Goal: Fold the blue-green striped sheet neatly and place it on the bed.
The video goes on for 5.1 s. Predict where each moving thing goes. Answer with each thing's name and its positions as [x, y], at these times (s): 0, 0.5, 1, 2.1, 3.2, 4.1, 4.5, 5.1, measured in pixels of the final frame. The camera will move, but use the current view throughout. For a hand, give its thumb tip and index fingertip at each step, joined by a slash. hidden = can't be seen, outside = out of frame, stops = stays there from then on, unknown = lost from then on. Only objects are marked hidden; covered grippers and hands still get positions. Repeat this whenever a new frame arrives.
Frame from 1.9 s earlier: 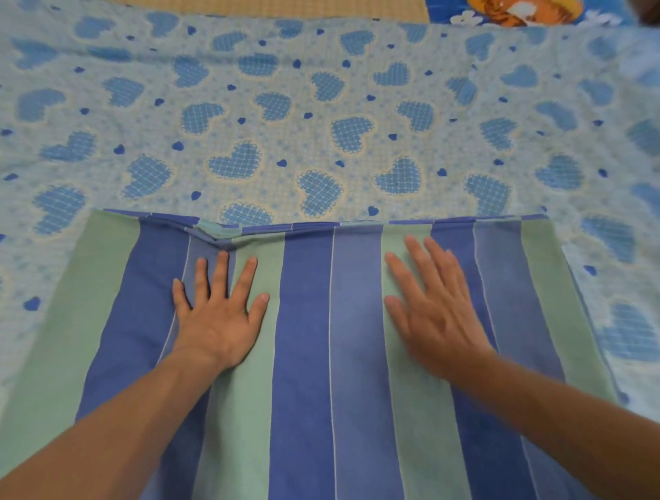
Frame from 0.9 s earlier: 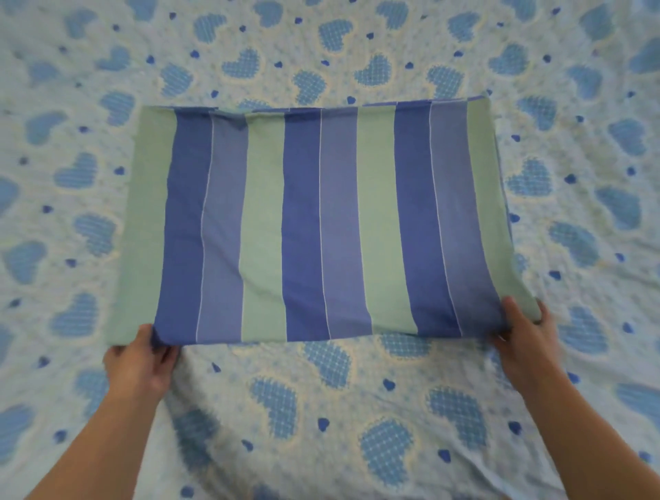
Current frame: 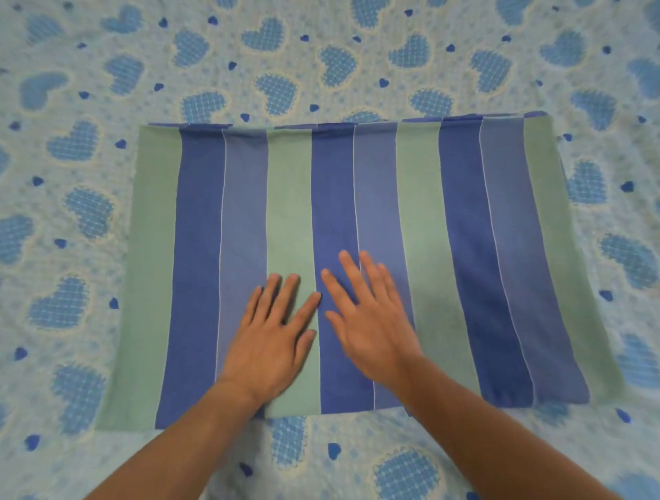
blue-green striped sheet: [345, 253] [341, 256] [352, 240] [334, 254] [477, 245] [471, 240] [472, 236] [501, 234]
left hand: [306, 330]/[311, 293] [316, 193]/[315, 161] [302, 162]/[287, 130] [152, 312]/[150, 309] [478, 355]/[455, 316] [577, 314]/[546, 310] [596, 341]/[548, 315] [618, 352]/[617, 339]
right hand: [336, 306]/[335, 269] [372, 183]/[385, 154] [446, 171]/[461, 148] [337, 336]/[346, 308] [545, 254]/[539, 247] [542, 165]/[528, 152] [545, 173]/[525, 160] [557, 161]/[534, 150]

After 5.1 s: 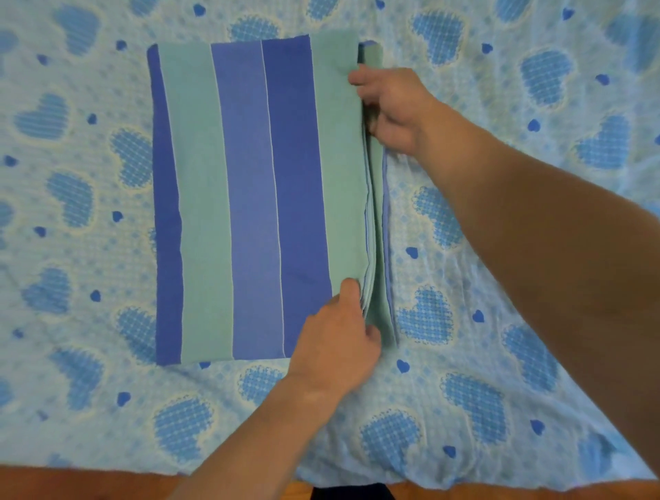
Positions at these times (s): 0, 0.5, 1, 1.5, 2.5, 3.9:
blue-green striped sheet: [268, 196] [275, 201] [274, 203] [251, 214] [266, 295] [251, 224]
left hand: [362, 318]/[359, 306] [413, 341]/[393, 315] [180, 314]/[158, 280] [162, 330]/[180, 314] [168, 321]/[192, 289] [150, 183]/[172, 185]
right hand: [356, 107]/[347, 95] [378, 120]/[369, 108] [381, 253]/[408, 219] [363, 312]/[358, 311] [372, 314]/[344, 285] [332, 169]/[352, 169]

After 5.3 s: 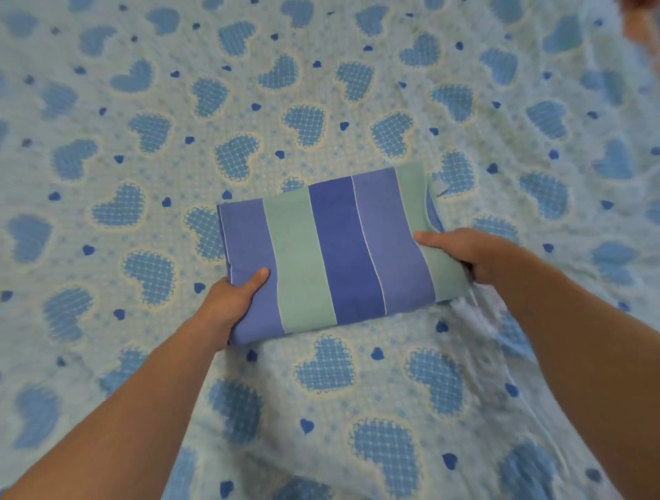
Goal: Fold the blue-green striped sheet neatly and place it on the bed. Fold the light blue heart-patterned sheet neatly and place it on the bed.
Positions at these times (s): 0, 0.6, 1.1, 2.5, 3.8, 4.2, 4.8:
blue-green striped sheet: [338, 253] [445, 458] outside outside outside outside outside
light blue heart-patterned sheet: [263, 139] [263, 139] [263, 139] [263, 139] [263, 139] [263, 139] outside
left hand: [267, 268]/[256, 278] outside unknown
right hand: [412, 233]/[427, 252] outside unknown

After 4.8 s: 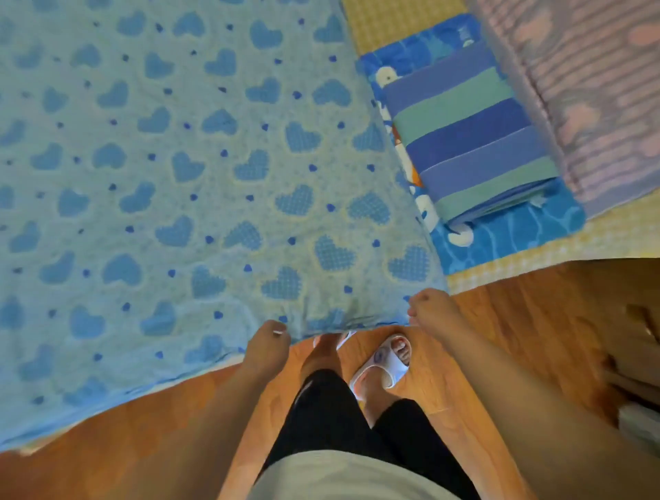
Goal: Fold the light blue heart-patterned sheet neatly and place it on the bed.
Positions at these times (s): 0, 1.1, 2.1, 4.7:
light blue heart-patterned sheet: [175, 165] [81, 301] [144, 244] [239, 124]
left hand: [283, 335]/[282, 333] [164, 411]/[166, 405] [251, 356]/[257, 358] outside
right hand: [415, 303]/[409, 305] [290, 335]/[288, 324] [366, 298]/[362, 270] outside

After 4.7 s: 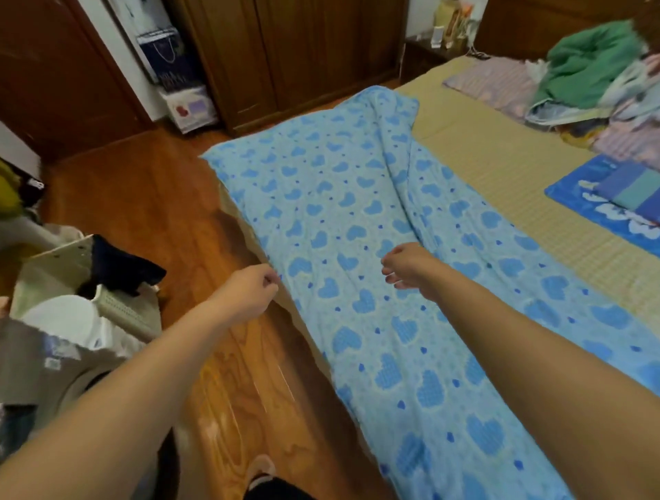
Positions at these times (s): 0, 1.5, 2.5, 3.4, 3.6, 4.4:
light blue heart-patterned sheet: [402, 247] [402, 247] [337, 143] [299, 141] [305, 147] [295, 157]
left hand: [275, 286]/[278, 284] [299, 134]/[310, 132] [314, 151]/[330, 140] [269, 114]/[274, 126] [276, 126]/[279, 134] [262, 136]/[264, 140]
right hand: [387, 264]/[384, 265] [348, 151]/[345, 156] [343, 134]/[348, 133] [276, 140]/[279, 131] [306, 162]/[308, 161] [313, 176]/[309, 176]

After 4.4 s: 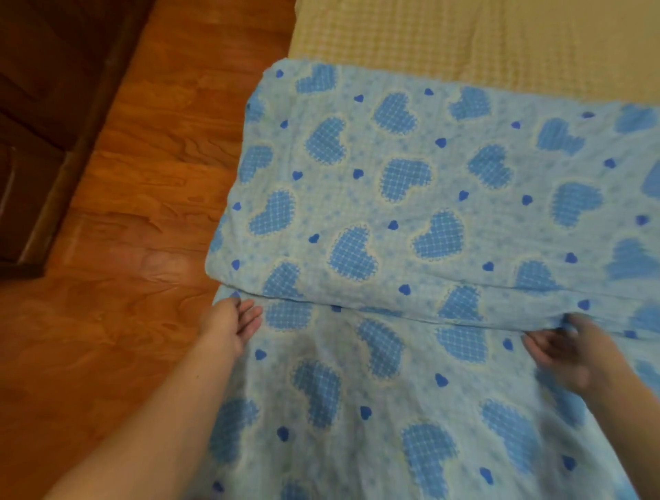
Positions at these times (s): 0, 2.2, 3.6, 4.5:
light blue heart-patterned sheet: [443, 299] [641, 304] outside outside
left hand: [241, 295]/[247, 295] [181, 350]/[197, 335] outside outside
right hand: [564, 316]/[549, 324] outside outside outside

